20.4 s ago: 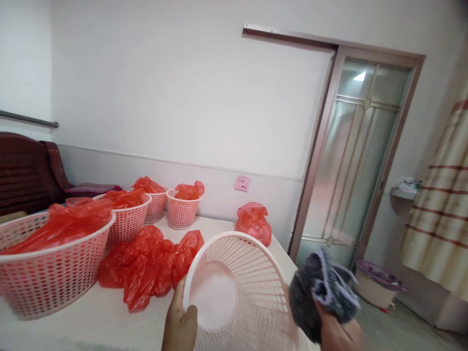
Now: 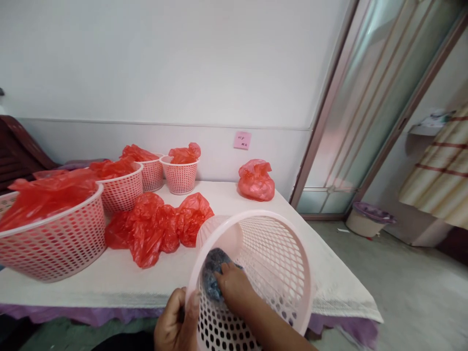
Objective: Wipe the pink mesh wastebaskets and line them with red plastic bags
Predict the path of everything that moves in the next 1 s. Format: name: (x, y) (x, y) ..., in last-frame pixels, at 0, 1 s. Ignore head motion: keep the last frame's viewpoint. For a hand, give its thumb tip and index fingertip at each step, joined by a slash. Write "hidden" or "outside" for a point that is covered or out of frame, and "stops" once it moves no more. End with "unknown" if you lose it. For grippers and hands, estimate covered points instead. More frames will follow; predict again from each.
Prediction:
gray cleaning cloth: (216, 273) (232, 311)
right hand: (224, 284)/(218, 281) (235, 335)/(240, 344)

